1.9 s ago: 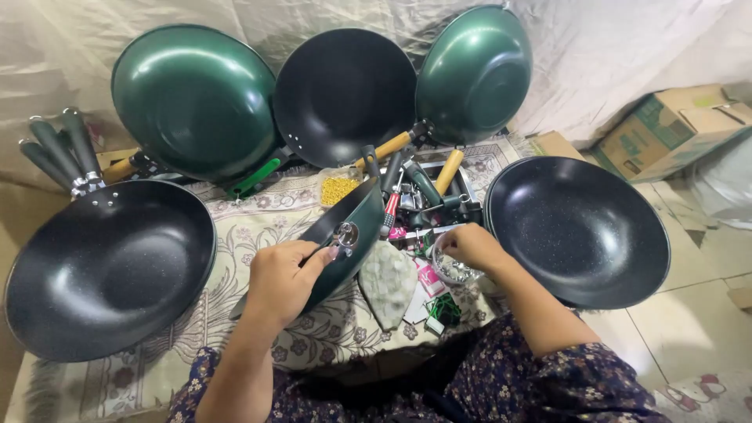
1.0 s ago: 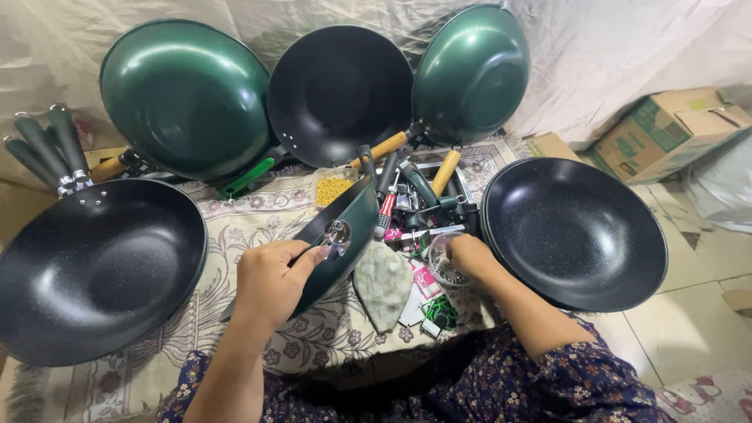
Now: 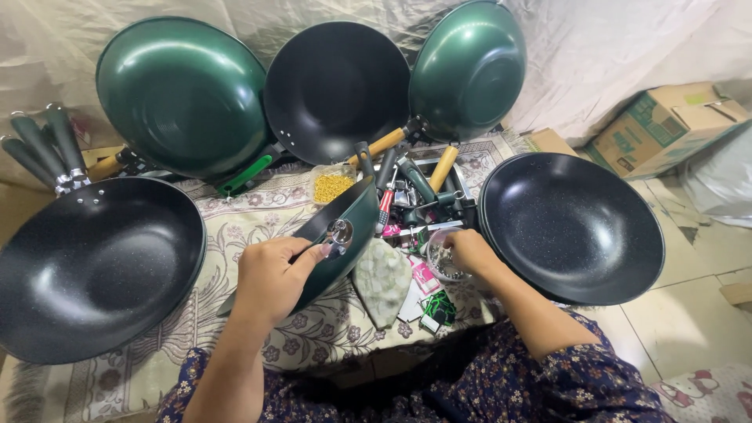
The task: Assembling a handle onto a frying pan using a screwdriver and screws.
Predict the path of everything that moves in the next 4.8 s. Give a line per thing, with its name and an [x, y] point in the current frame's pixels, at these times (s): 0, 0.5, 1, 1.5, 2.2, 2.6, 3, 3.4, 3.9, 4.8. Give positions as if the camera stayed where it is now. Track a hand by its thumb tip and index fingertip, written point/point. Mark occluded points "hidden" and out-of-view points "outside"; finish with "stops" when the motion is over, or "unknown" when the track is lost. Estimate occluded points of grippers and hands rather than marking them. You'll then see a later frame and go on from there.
left hand: [321, 242]/[317, 252] [322, 242]/[316, 250] [321, 243]/[317, 254] [321, 241]/[317, 253] [322, 248]/[328, 257] [322, 251]/[332, 260] [321, 260]/[325, 261] [322, 262]/[325, 264] [324, 251]/[331, 264] [326, 252]/[331, 263]
right hand: [455, 249]/[448, 248] [455, 254]/[452, 254] [452, 261]/[452, 258] [452, 254]/[451, 254] [352, 263]/[356, 259] [330, 255]/[331, 259] stops

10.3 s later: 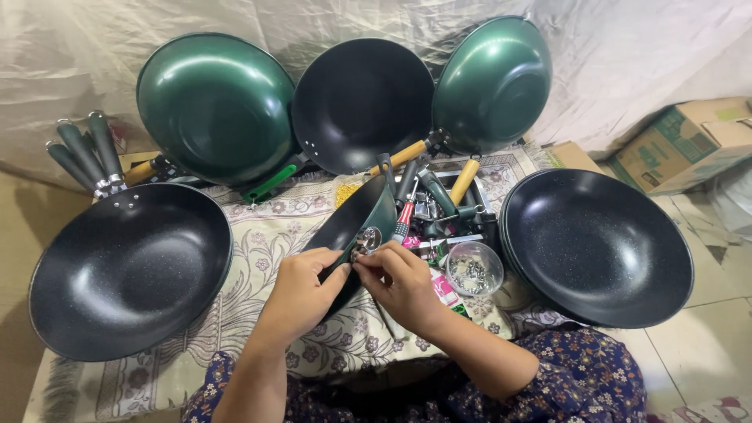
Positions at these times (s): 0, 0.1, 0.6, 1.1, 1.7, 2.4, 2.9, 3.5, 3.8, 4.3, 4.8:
green frying pan with black interior: [348, 241] [347, 239] [346, 238] [342, 238] [342, 241] [335, 241] [339, 243] [338, 241] [343, 251] [342, 272] [343, 271]
shiny metal handle bracket: [368, 240] [368, 238] [368, 236] [366, 235] [374, 233] [381, 231] [384, 234] [382, 235] [374, 237] [372, 261] [362, 268]
left hand: [346, 267]/[355, 266] [347, 270]/[356, 265] [344, 271]/[352, 252] [345, 270]/[355, 251] [351, 268]/[357, 247] [357, 264]/[363, 244] [356, 267]/[361, 247] [357, 268]/[366, 250] [349, 264]/[356, 247] [345, 284]/[352, 262] [346, 278]/[348, 273]
right hand: [356, 261]/[360, 260] [356, 259]/[364, 260] [362, 254]/[356, 255] [353, 258]/[359, 256] [365, 256]/[356, 256] [365, 257]/[371, 256] [368, 257]/[365, 256] [368, 258]/[373, 260] [382, 239]/[384, 237] [385, 240]/[389, 232] [400, 232]/[397, 219]

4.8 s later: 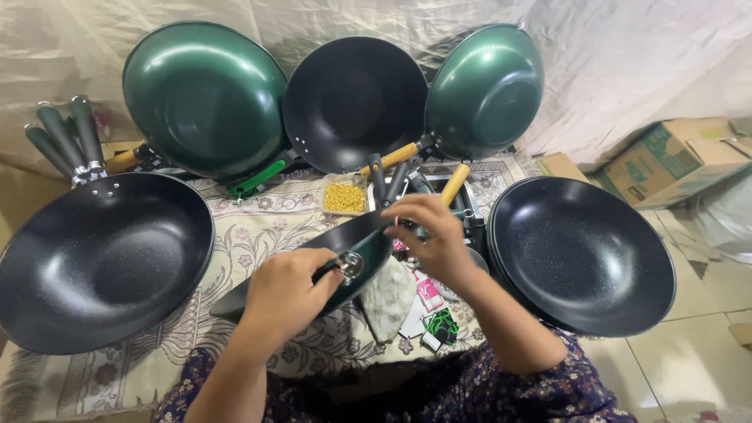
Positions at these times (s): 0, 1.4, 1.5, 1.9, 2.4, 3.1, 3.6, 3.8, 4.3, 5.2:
green frying pan with black interior: [329, 268] [321, 257] [321, 257] [320, 258] [321, 258] [313, 265] [312, 267] [307, 265] stops
shiny metal handle bracket: [349, 266] [318, 250] [318, 250] [318, 251] [321, 254] [330, 264] [324, 265] [315, 263] stops
left hand: [332, 275]/[334, 270] [311, 253]/[309, 250] [310, 251]/[308, 247] [312, 253]/[308, 249] [315, 256]/[311, 250] [319, 265]/[318, 263] [321, 268]/[309, 268] [321, 264]/[301, 266] [318, 265]/[301, 263] [314, 265]/[298, 263]
right hand: [388, 231]/[386, 217] [454, 269]/[448, 267] [452, 269]/[447, 267] [453, 272]/[448, 269] [450, 275]/[450, 270] [377, 221]/[377, 212] [322, 239]/[316, 239] [321, 241]/[314, 243] [326, 244]/[308, 248] [314, 239]/[325, 248]

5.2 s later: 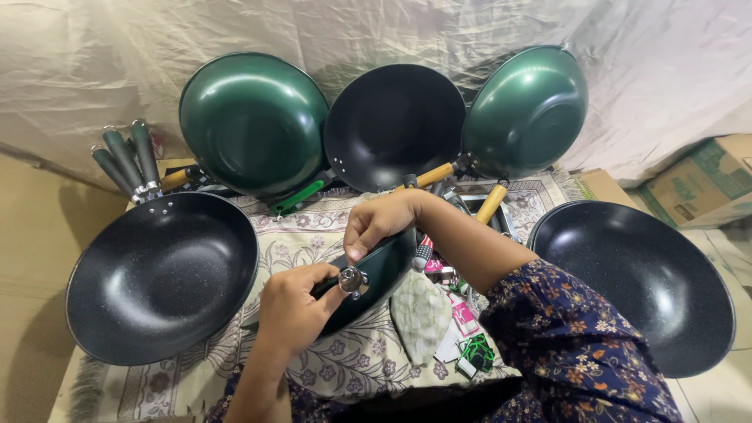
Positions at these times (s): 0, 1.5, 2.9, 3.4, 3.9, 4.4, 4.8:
green frying pan with black interior: [345, 283] [361, 271] stops
shiny metal handle bracket: [353, 281] [372, 289] stops
left hand: [354, 284]/[339, 281] [365, 301]/[369, 277] stops
right hand: [355, 258]/[364, 266] [445, 239]/[444, 232] [485, 307]/[485, 306] [486, 304]/[477, 289] [487, 308]/[486, 299] [501, 290]/[496, 288] [487, 296]/[477, 287]

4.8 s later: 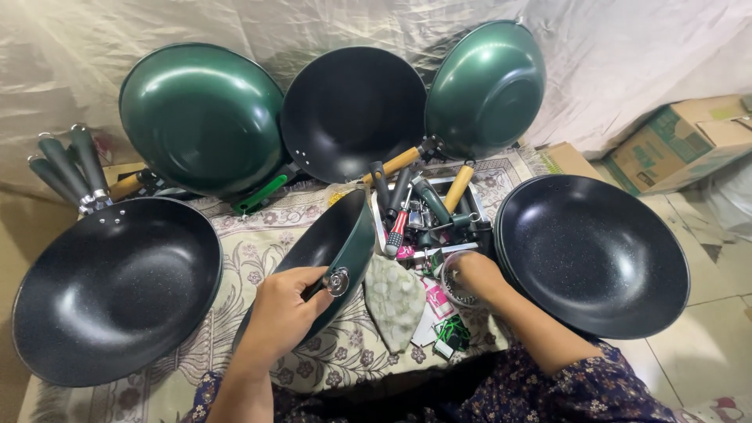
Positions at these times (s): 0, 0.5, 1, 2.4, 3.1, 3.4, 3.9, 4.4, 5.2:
right hand: [462, 277]/[452, 270] [462, 279]/[455, 272] [466, 283]/[453, 269] [353, 281]/[348, 271] [355, 280]/[353, 267] [361, 278]/[354, 273] [355, 280]/[355, 273] [354, 283]/[358, 274] [357, 283]/[348, 270]

